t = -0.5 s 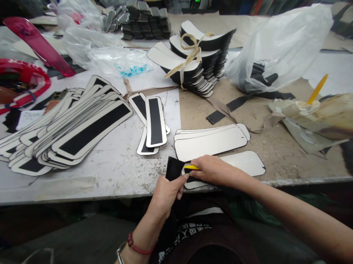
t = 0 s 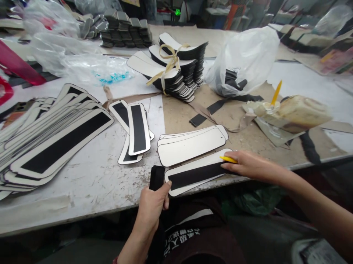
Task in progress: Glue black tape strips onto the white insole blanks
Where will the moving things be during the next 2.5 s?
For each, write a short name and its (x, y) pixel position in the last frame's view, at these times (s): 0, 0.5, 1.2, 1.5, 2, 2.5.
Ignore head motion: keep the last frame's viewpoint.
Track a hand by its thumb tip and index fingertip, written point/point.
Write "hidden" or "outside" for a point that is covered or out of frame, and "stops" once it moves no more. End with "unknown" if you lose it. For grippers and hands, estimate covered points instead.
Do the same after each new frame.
yellow-handled glue brush: (234, 161) (241, 158) (241, 158) (252, 155) (260, 167) (257, 184)
bunch of black tape strips: (157, 180) (159, 181) (161, 179) (161, 179) (155, 184) (140, 195)
white insole blank: (199, 173) (197, 173) (196, 173) (197, 172) (203, 176) (206, 186)
black tape strip: (199, 175) (196, 174) (193, 174) (194, 173) (202, 176) (205, 185)
left hand: (172, 180)/(166, 202) (174, 179)/(170, 197) (178, 178)/(173, 194) (175, 178)/(169, 204) (172, 183)/(165, 197) (158, 198)/(143, 218)
right hand: (221, 166)/(226, 168) (220, 158)/(224, 158) (219, 159)/(223, 158) (225, 156)/(234, 153) (235, 158)/(244, 164) (248, 164)/(250, 170)

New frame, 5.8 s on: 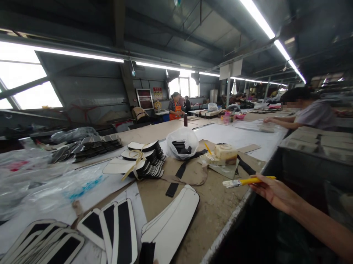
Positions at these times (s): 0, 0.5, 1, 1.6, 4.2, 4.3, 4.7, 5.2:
yellow-handled glue brush: (248, 181) (184, 223) (194, 206) (199, 198) (210, 239) (208, 243) (202, 220) (179, 222)
black tape strip: hidden hidden hidden hidden (190, 223) (190, 226) (193, 198) (179, 238)
right hand: (254, 178)/(253, 176) (187, 212)/(186, 215) (193, 202)/(193, 202) (201, 202)/(197, 198) (190, 232)/(189, 239) (190, 229)/(193, 239) (190, 202)/(195, 206) (171, 238)/(180, 233)

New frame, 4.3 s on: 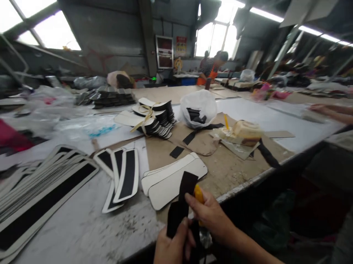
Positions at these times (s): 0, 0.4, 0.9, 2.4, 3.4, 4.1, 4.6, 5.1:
yellow-handled glue brush: (201, 213) (201, 191) (176, 183) (204, 173) (206, 175) (209, 177) (207, 182) (208, 175)
bunch of black tape strips: hidden (173, 244) (137, 207) (155, 208) (161, 221) (152, 213) (149, 208) (147, 203)
white insole blank: (176, 184) (176, 184) (176, 184) (177, 185) (177, 188) (180, 194) (177, 202) (181, 192)
black tape strip: (186, 192) (196, 168) (173, 196) (179, 189) (178, 191) (181, 198) (181, 206) (180, 195)
right hand: (185, 195)/(186, 203) (191, 171)/(196, 176) (165, 193)/(174, 192) (190, 176)/(187, 166) (193, 179)/(192, 168) (196, 184)/(194, 178) (195, 193)/(192, 183) (193, 184)/(192, 177)

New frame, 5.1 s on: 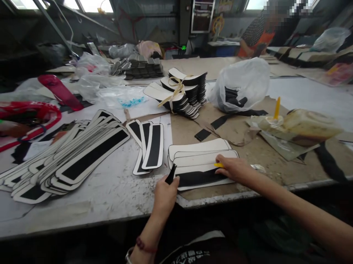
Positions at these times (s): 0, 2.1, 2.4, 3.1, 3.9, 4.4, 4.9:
yellow-handled glue brush: (238, 167) (236, 181) (235, 183) (236, 183) (260, 182) (252, 189) (250, 190)
bunch of black tape strips: (171, 176) hidden (157, 192) (160, 189) (160, 192) (161, 194) (163, 194)
white insole blank: (205, 176) (198, 189) (197, 191) stops
black tape strip: (203, 177) (197, 188) (197, 191) stops
right hand: (218, 171)/(218, 164) (216, 184)/(217, 184) (214, 185)/(218, 185) (214, 184)/(219, 184) (236, 180)/(240, 182) (234, 185)/(230, 181) (235, 187)/(232, 185)

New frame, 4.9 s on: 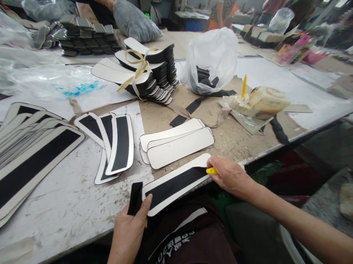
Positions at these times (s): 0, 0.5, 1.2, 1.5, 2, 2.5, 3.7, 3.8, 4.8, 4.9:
yellow-handled glue brush: (225, 170) (227, 165) (222, 166) (221, 163) (222, 165) (232, 161) (226, 179) (224, 180) (208, 151) (207, 145)
bunch of black tape strips: (136, 199) (136, 200) (136, 201) (135, 202) (136, 203) (132, 206) (122, 217) (120, 216) (81, 215) (104, 206)
white insole blank: (178, 184) (179, 184) (179, 184) (179, 184) (180, 185) (178, 188) (181, 185) (181, 185) (91, 153) (84, 143)
black tape strip: (177, 185) (179, 183) (179, 183) (179, 183) (180, 185) (178, 187) (180, 185) (180, 184) (90, 153) (83, 143)
left hand: (152, 195)/(142, 219) (153, 195)/(143, 218) (152, 196)/(146, 218) (152, 197)/(144, 223) (152, 198)/(144, 224) (149, 200)/(140, 228) (122, 205)/(133, 224) (131, 205)/(133, 223) (79, 193)/(76, 212) (109, 187)/(111, 194)
right hand: (213, 170)/(210, 168) (212, 162)/(210, 155) (208, 164)/(207, 157) (207, 163)/(207, 155) (207, 164)/(207, 156) (213, 156)/(216, 160) (214, 156)/(220, 169) (212, 156)/(219, 169) (203, 122)/(198, 137) (212, 114)/(199, 131)

